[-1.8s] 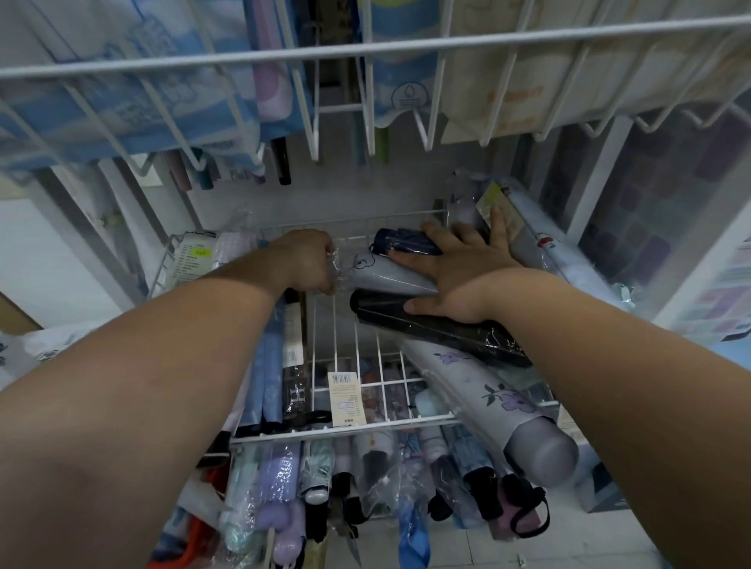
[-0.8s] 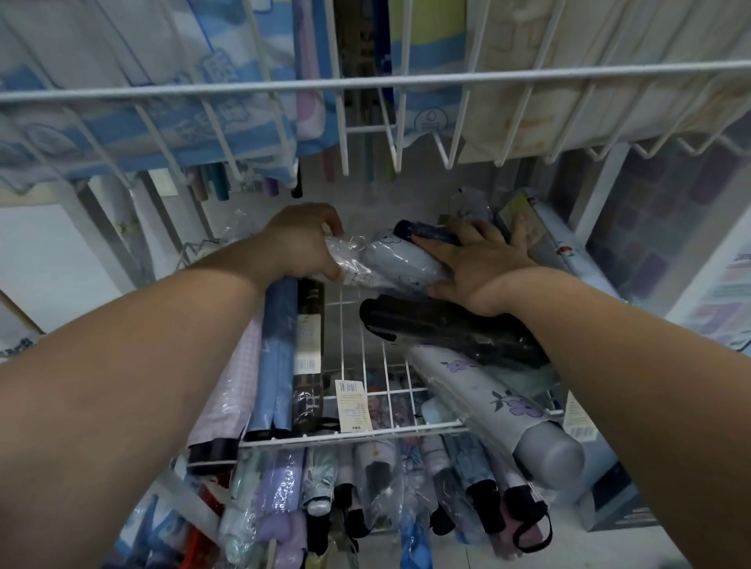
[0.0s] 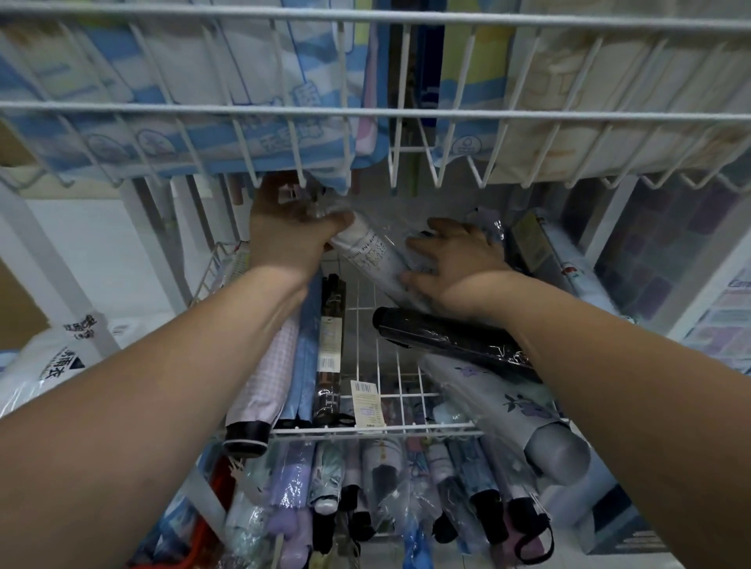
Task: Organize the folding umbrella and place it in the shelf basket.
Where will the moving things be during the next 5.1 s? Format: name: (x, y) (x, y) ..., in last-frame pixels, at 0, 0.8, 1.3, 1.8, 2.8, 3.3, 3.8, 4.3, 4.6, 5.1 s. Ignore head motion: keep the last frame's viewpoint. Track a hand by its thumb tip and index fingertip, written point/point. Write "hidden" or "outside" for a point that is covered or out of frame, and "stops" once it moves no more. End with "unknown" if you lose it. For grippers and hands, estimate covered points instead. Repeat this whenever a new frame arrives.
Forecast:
white folding umbrella with printed text: (373, 258) (348, 259) (331, 274) (332, 322) (347, 336) (351, 344) (353, 359) (363, 344) (364, 343) (368, 387)
black folding umbrella: (458, 340) (458, 340) (458, 340) (458, 340) (405, 325) (439, 322) (439, 328) (454, 346) (451, 343) (463, 341)
left hand: (355, 214)/(316, 187) (367, 244)/(334, 219) (328, 207)/(291, 184) (345, 224)/(328, 219) (357, 320)/(326, 253) (349, 326)/(340, 259) (357, 347)/(348, 294) (379, 423)/(371, 345) (391, 389)/(378, 337) (390, 327)/(379, 297)
right hand: (400, 271)/(405, 239) (363, 285)/(372, 259) (364, 292)/(380, 260) (326, 293)/(335, 283) (435, 318)/(434, 319) (452, 307)/(451, 295) (450, 309)/(446, 299) (433, 362)/(451, 325) (438, 347)/(449, 322) (423, 325)/(439, 306)

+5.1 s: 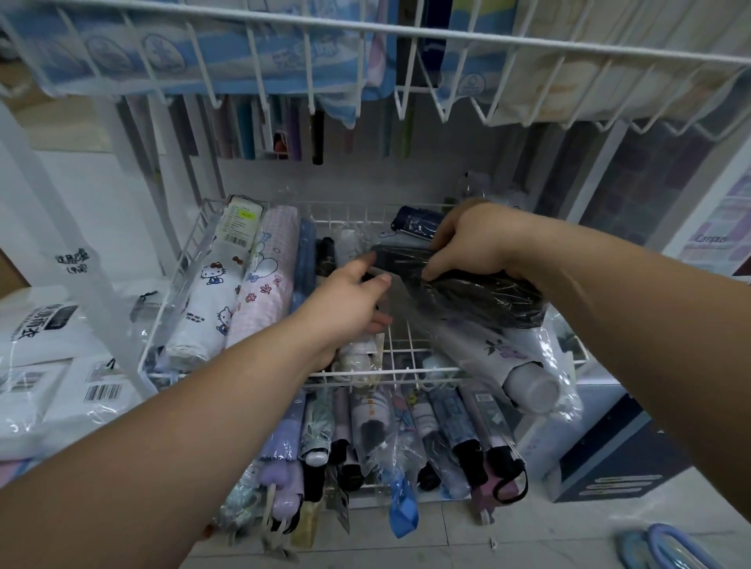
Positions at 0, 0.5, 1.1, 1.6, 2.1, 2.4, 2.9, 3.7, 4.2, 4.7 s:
black folding umbrella: (458, 285) (342, 293) (325, 291) (368, 268) stops
grey folding umbrella with purple flowers: (481, 346) (481, 346) (481, 346) (481, 346) (501, 367) (481, 361) (353, 290) (226, 228) (224, 263) (224, 263)
light blue cherry-print folding umbrella: (552, 358) (552, 358) (552, 358) (552, 358) (531, 339) (525, 346) (411, 305) (303, 290) (343, 270) (343, 270)
navy floral folding umbrella: (420, 223) (420, 223) (420, 223) (420, 223) (420, 223) (420, 223) (420, 223) (420, 223) (479, 242) (477, 240)
grey-blue panda folding umbrella: (404, 243) (404, 243) (404, 243) (404, 243) (404, 243) (404, 243) (404, 243) (404, 243) (404, 243) (441, 269)
left hand: (386, 278)/(374, 252) (329, 274)/(346, 252) (338, 350)/(327, 296) (413, 326)/(399, 278) (525, 331)/(487, 315) (513, 351)/(489, 324) (368, 314)/(378, 270) (272, 283)/(260, 229) (462, 272)/(451, 243) (457, 263)/(426, 239)
right hand: (419, 274)/(433, 259) (339, 272)/(349, 278) (333, 298)/(339, 278) (408, 265)/(417, 248) (511, 342)/(497, 292) (495, 336)/(493, 298) (403, 279)/(405, 251) (311, 256)/(326, 244) (487, 266)/(484, 231) (498, 253)/(493, 221)

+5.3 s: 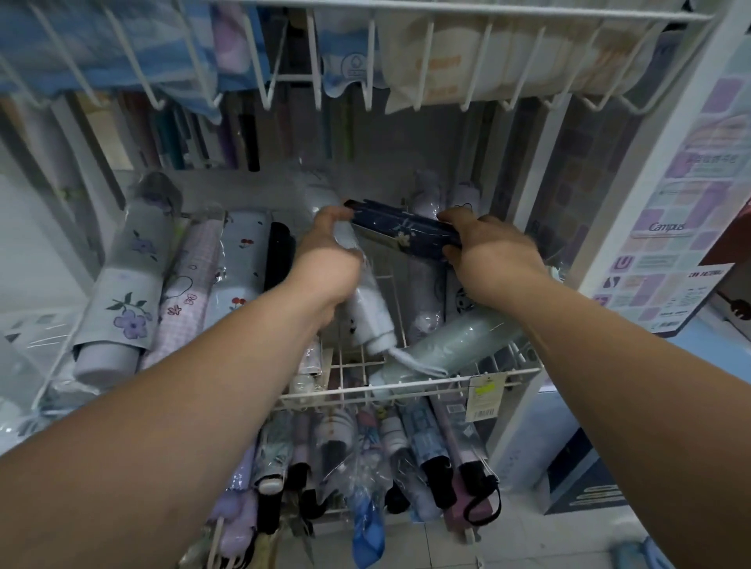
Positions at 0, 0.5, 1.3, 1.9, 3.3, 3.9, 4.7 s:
navy floral folding umbrella: (422, 235) (411, 268) (409, 263) (330, 291) (324, 277) stops
grey-blue panda folding umbrella: (350, 270) (339, 302) (345, 306) hidden (347, 270) stops
mint green folding umbrella: (452, 348) (452, 348) (452, 348) (452, 348) (497, 321) (419, 277) (380, 319)
left hand: (348, 258)/(354, 212) (348, 304)/(357, 254) (355, 336)/(362, 317) (286, 296)/(296, 272) (465, 344)/(483, 302) (406, 279)/(401, 219) (365, 325)/(378, 301)
right hand: (448, 243)/(442, 215) (419, 276)/(427, 244) (425, 263)/(436, 248) (339, 300)/(352, 284) (481, 339)/(499, 297) (414, 318)/(431, 260) (388, 314)/(381, 291)

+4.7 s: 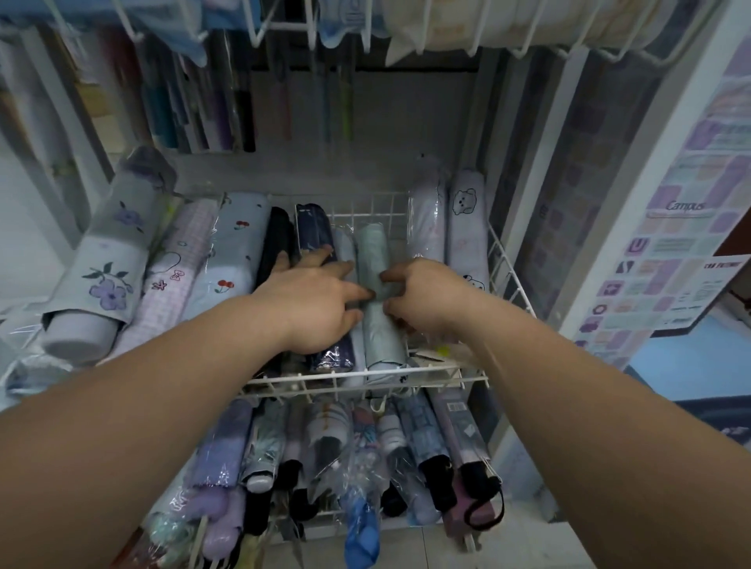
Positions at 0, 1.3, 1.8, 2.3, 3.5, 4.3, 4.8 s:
grey folding umbrella with purple flowers: (111, 258) (111, 258) (111, 258) (111, 258) (111, 258) (109, 247) (189, 236)
light blue cherry-print folding umbrella: (229, 258) (229, 258) (229, 258) (229, 258) (229, 258) (211, 283) (322, 250)
lilac panda folding umbrella: (426, 229) (417, 255) (413, 285) (420, 295) (398, 260) stops
lilac panda folding umbrella: (467, 232) (457, 232) (468, 258) (456, 280) (437, 277) (437, 277) hidden
left hand: (363, 310)/(377, 288) (423, 262)/(400, 192) (420, 271)/(424, 224) (433, 336)/(425, 284) (329, 264)/(323, 237) (147, 274)/(138, 204) (222, 250)/(238, 182)
right hand: (388, 300)/(381, 278) (454, 278)/(464, 220) (472, 276)/(454, 254) (467, 315)/(447, 284) (372, 263)/(372, 247) (180, 278)/(220, 222) (310, 240)/(315, 182)

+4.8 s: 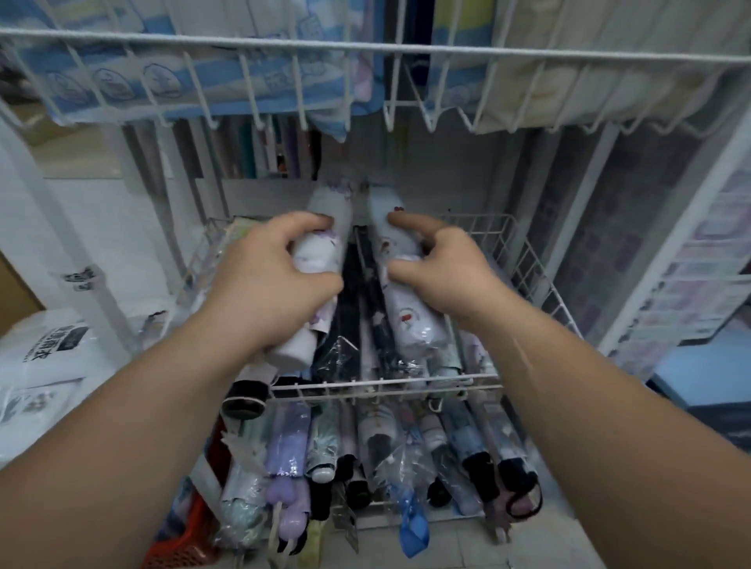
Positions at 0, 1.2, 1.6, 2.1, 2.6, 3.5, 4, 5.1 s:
grey folding umbrella with purple flowers: (317, 270) (498, 299) (498, 300) (468, 294) stops
light blue cherry-print folding umbrella: (405, 276) (532, 285) (530, 287) (526, 309) stops
white Hello Kitty folding umbrella: hidden (277, 283) (277, 283) (236, 292) (201, 300) (231, 290) (427, 274) (412, 303)
pink checked folding umbrella: (250, 381) (250, 381) (250, 381) (250, 381) (240, 319) (313, 289) (488, 284) (489, 298)
left hand: (340, 280)/(340, 221) (506, 327)/(482, 268) (507, 322)/(480, 272) (284, 265)/(289, 235) (235, 293)/(222, 252) (256, 296)/(249, 241) (436, 271)/(421, 237) (443, 313)/(423, 288)
right hand: (389, 266)/(388, 216) (541, 309)/(523, 297) (542, 303)/(523, 290) (317, 276)/(329, 260) (233, 295)/(272, 254) (319, 271)/(328, 221) (467, 266)/(471, 224) (465, 280)/(465, 244)

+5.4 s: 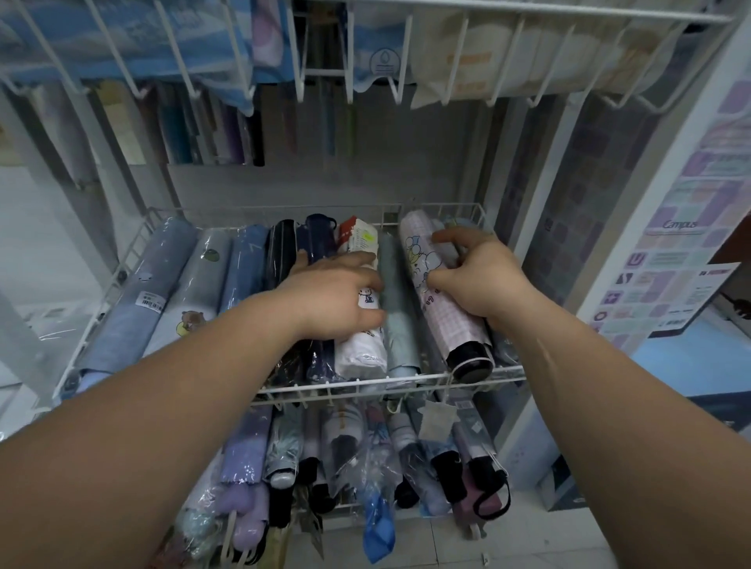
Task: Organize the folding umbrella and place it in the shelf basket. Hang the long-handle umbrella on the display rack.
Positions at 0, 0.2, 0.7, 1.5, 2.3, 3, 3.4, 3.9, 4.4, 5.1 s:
pink checked folding umbrella: (441, 296) (419, 288) (403, 289) (405, 292) (405, 292) hidden hidden hidden hidden hidden
left hand: (386, 314)/(387, 283) (388, 316)/(386, 270) (398, 312)/(390, 258) (381, 328)/(365, 258) (563, 395)/(545, 329) outside outside/(741, 553) outside outside outside
right hand: (429, 273)/(430, 232) (411, 261)/(417, 222) (402, 277)/(403, 255) (404, 277)/(400, 245) (597, 385)/(582, 357) outside outside outside outside outside

